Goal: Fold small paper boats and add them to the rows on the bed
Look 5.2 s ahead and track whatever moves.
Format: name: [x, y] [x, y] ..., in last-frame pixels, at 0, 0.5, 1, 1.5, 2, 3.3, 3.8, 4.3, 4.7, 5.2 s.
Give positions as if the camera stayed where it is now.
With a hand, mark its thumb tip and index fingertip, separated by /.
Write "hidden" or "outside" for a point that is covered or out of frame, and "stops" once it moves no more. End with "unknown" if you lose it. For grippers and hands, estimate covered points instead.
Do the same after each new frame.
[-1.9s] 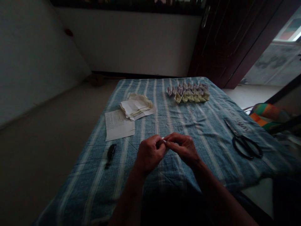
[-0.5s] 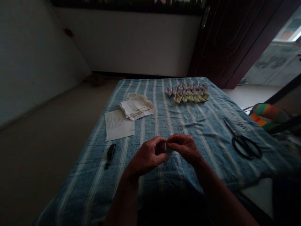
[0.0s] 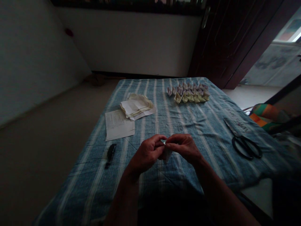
small folded white paper: [166, 151] [164, 135] [156, 144] [157, 149] [165, 148] [172, 144] [177, 146] [174, 150] stops
left hand: [168, 148]/[169, 141] [161, 141]/[160, 132] [157, 137]/[159, 139] [157, 138]/[160, 134] [160, 139]/[162, 137] [168, 138]/[172, 138] [172, 138]/[176, 139] [169, 138]/[173, 140] [169, 139]/[172, 141] [171, 140]/[174, 141]
right hand: [166, 145]/[166, 146] [167, 144]/[167, 147] [159, 160]/[156, 167] [164, 143]/[162, 142] [168, 141]/[166, 141] [172, 137]/[171, 141] [174, 136]/[175, 142] [171, 138]/[175, 145] [174, 139]/[176, 144] [176, 140]/[177, 143]

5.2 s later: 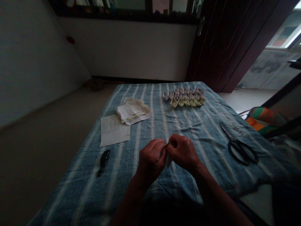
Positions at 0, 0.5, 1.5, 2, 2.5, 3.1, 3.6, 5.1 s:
small folded white paper: [168, 158] [168, 156] [169, 151] [161, 147] [160, 148] [161, 147] [159, 155] [154, 125]
left hand: [164, 147]/[168, 148] [165, 147]/[169, 149] [165, 147]/[169, 147] [165, 145]/[162, 144] [160, 146]/[164, 144] [156, 142]/[158, 136] [159, 147]/[157, 150] [150, 129]/[155, 119]
right hand: [170, 146]/[172, 149] [170, 145]/[170, 148] [166, 144]/[166, 149] [164, 137]/[161, 151] [159, 142]/[159, 146] [164, 142]/[162, 145] [163, 145]/[161, 147] [159, 134]/[155, 133]

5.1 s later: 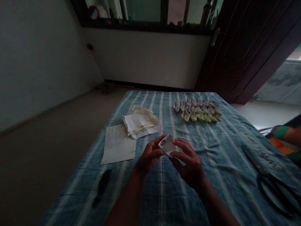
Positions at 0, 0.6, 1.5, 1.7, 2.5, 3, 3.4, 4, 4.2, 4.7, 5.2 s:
small folded white paper: [167, 145] [166, 147] [169, 149] [169, 149] [170, 144] [169, 142] [169, 135] [172, 136] [174, 136] [177, 139] [175, 137]
left hand: [163, 152]/[168, 136] [168, 156]/[168, 140] [170, 150]/[172, 144] [170, 150]/[173, 144] [172, 149]/[172, 143] [169, 145]/[165, 139] [171, 138]/[162, 131] [173, 138]/[167, 129] [168, 137]/[165, 128] [179, 152]/[180, 141] [179, 153]/[182, 142]
right hand: [173, 157]/[169, 157] [172, 152]/[171, 152] [172, 145]/[173, 141] [172, 145]/[172, 143] [174, 139]/[176, 141] [175, 139]/[177, 140] [175, 138]/[178, 138] [178, 138]/[180, 140] [178, 139]/[180, 141] [180, 143]/[181, 148] [181, 139]/[178, 140]

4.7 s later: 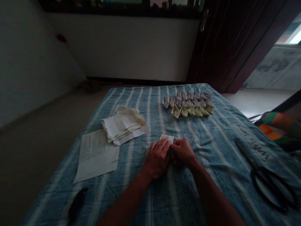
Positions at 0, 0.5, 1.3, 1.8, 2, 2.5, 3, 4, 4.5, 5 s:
left hand: [170, 155]/[171, 143] [170, 156]/[172, 143] [171, 162]/[169, 143] [169, 158]/[167, 142] [167, 156]/[164, 139] [169, 158]/[165, 140] [170, 160]/[167, 142] [170, 163]/[169, 148] [168, 159]/[168, 148] [168, 158]/[168, 150]
right hand: [170, 145]/[171, 151] [171, 141]/[168, 142] [171, 142]/[167, 145] [169, 144]/[169, 148] [169, 144]/[168, 148] [169, 144]/[168, 146] [168, 143]/[167, 146] [170, 144]/[169, 146] stops

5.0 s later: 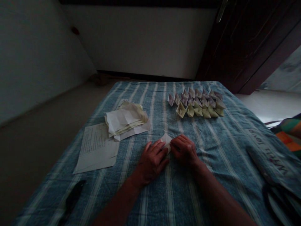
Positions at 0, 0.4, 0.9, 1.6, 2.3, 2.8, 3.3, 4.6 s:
left hand: [168, 159]/[168, 151] [167, 158]/[168, 149] [168, 154]/[168, 149] [167, 148]/[168, 147] [161, 146]/[164, 144] [160, 147]/[162, 147] [158, 146]/[161, 145] [156, 143]/[158, 146]
right hand: [173, 143]/[172, 148] [174, 142]/[171, 143] [175, 142]/[171, 142] [172, 147]/[170, 146] stops

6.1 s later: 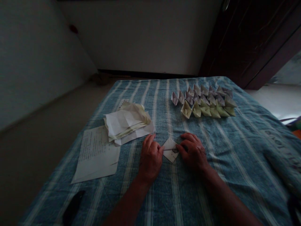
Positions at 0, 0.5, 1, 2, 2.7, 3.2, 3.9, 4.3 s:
left hand: [160, 146]/[161, 150] [159, 146]/[160, 150] [169, 158]/[171, 151] [182, 171]/[176, 150] [181, 170]/[176, 149] stops
right hand: [178, 144]/[179, 149] [178, 144]/[179, 149] [178, 144]/[179, 148] [178, 144]/[179, 149] [180, 143]/[181, 149] [180, 143]/[181, 148] [183, 141]/[181, 142] [182, 144]/[180, 142]

